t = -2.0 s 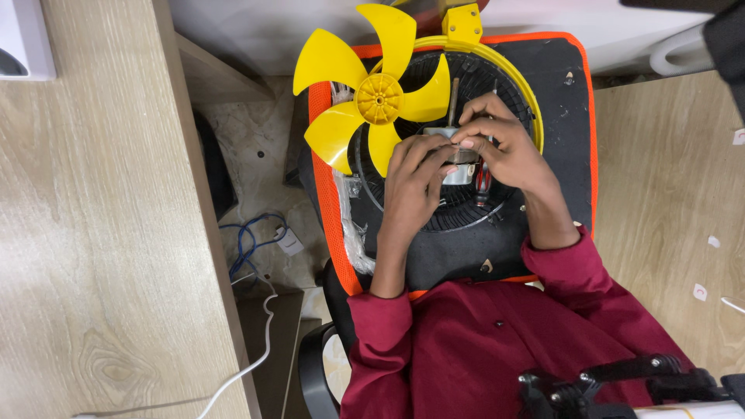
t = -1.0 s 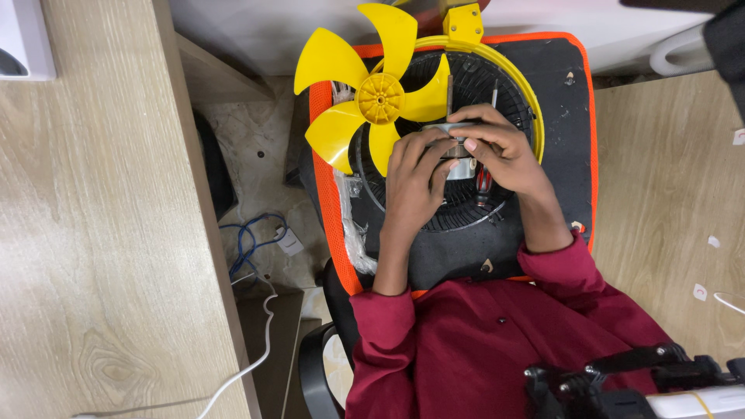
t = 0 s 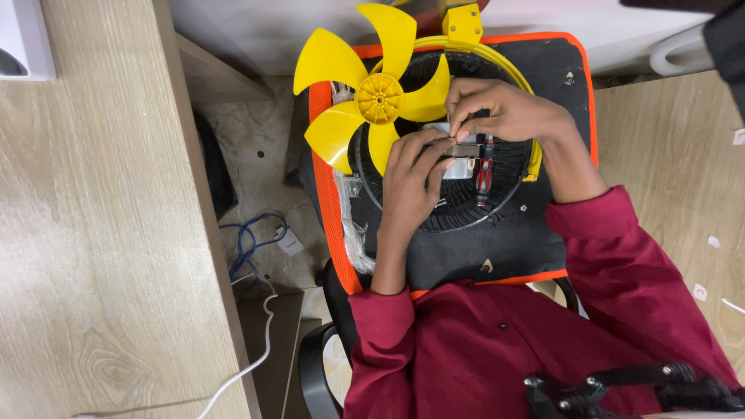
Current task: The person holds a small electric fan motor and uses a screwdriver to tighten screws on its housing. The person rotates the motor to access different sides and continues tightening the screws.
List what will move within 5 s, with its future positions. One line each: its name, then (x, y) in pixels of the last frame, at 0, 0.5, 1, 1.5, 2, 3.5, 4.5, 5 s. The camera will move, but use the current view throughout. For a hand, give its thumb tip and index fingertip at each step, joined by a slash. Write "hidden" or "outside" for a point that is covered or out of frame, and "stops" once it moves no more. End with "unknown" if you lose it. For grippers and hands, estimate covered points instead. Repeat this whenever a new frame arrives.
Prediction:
right hand: (459, 142)/(453, 135) (461, 139)/(452, 135) (459, 139)/(449, 134) (463, 140)/(452, 137) (468, 133)/(451, 134) (474, 165)/(450, 131) (468, 160)/(452, 135) (461, 132)/(448, 126)

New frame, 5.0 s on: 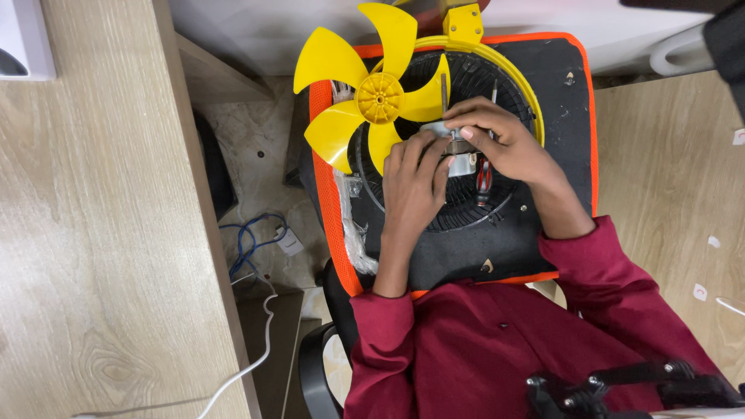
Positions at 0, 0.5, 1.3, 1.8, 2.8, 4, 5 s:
left hand: (451, 159)/(445, 137) (449, 162)/(447, 138) (448, 164)/(446, 139) (452, 164)/(448, 141) (442, 169)/(452, 145) (436, 188)/(457, 164) (439, 184)/(454, 162)
right hand: (462, 132)/(449, 126) (457, 137)/(449, 131) (459, 138)/(445, 133) (460, 139)/(446, 140) (462, 143)/(450, 139) (474, 156)/(463, 151) (470, 156)/(454, 153)

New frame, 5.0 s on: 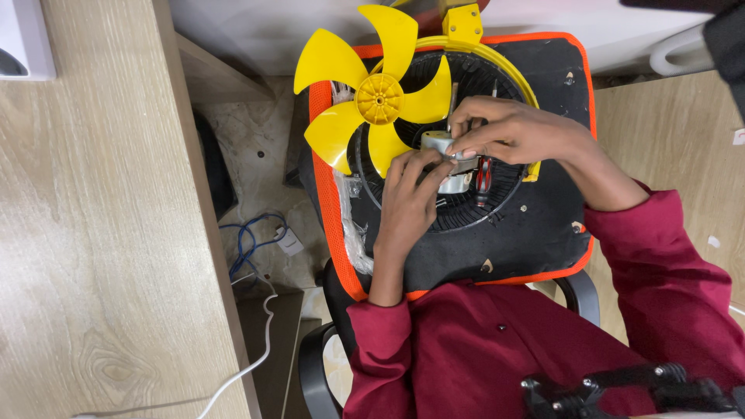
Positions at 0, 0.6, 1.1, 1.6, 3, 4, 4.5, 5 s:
left hand: (438, 184)/(453, 162) (442, 183)/(457, 159) (441, 180)/(455, 158) (438, 178)/(451, 155) (439, 178)/(451, 155) (454, 169)/(451, 137) (454, 170)/(462, 143) (457, 165)/(448, 137)
right hand: (469, 157)/(452, 153) (473, 146)/(456, 150) (474, 147)/(456, 148) (472, 152)/(451, 146) (482, 153)/(457, 147) (479, 140)/(472, 112) (478, 137)/(463, 126) (479, 136)/(461, 126)

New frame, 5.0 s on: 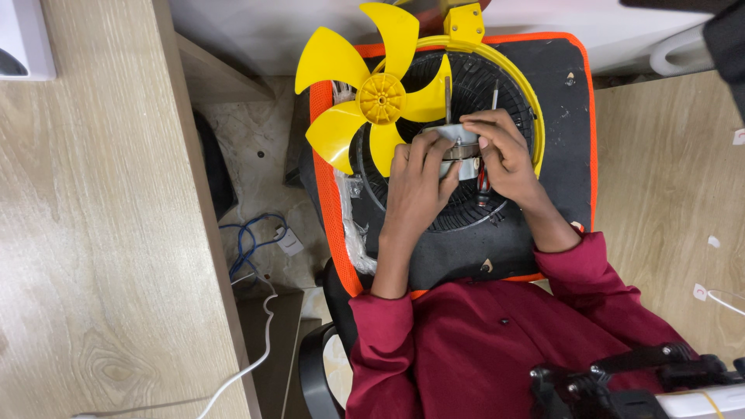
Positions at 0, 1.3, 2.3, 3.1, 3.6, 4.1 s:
small silver electric fan motor: (451, 152) (450, 152) (451, 153) (442, 146) (452, 155) (454, 131)
left hand: (459, 164)/(451, 136) (459, 170)/(461, 143) (458, 168)/(458, 140) (428, 160)/(423, 142) (428, 164)/(430, 145) (419, 178)/(429, 156)
right hand: (481, 135)/(464, 126) (481, 135)/(465, 126) (483, 136)/(463, 125) (472, 169)/(465, 121) (455, 186)/(472, 122) (453, 166)/(475, 100)

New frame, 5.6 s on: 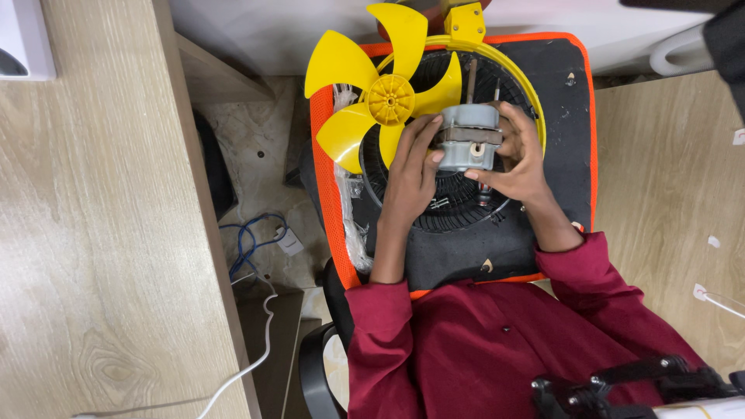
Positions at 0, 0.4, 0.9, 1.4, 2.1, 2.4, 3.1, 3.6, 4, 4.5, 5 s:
small silver electric fan motor: (469, 137) (458, 157) (451, 156) (451, 141) (452, 181) (438, 167) (446, 152) stops
left hand: (440, 149)/(439, 119) (429, 147)/(435, 122) (432, 145)/(432, 123) (423, 178)/(422, 162) (431, 149)/(447, 126) (413, 156)/(413, 136) (422, 163)/(418, 140) (429, 161)/(418, 147) (432, 174)/(433, 159) (450, 171)/(456, 157) (462, 167)/(454, 151)
right hand: (467, 177)/(501, 105) (470, 193)/(478, 120) (457, 190)/(480, 117) (451, 175)/(470, 108) (467, 205)/(486, 142) (459, 186)/(462, 137) (450, 190)/(459, 121) (454, 185)/(464, 119) (453, 182)/(462, 117) (454, 182)/(458, 125) (455, 179)/(458, 125)

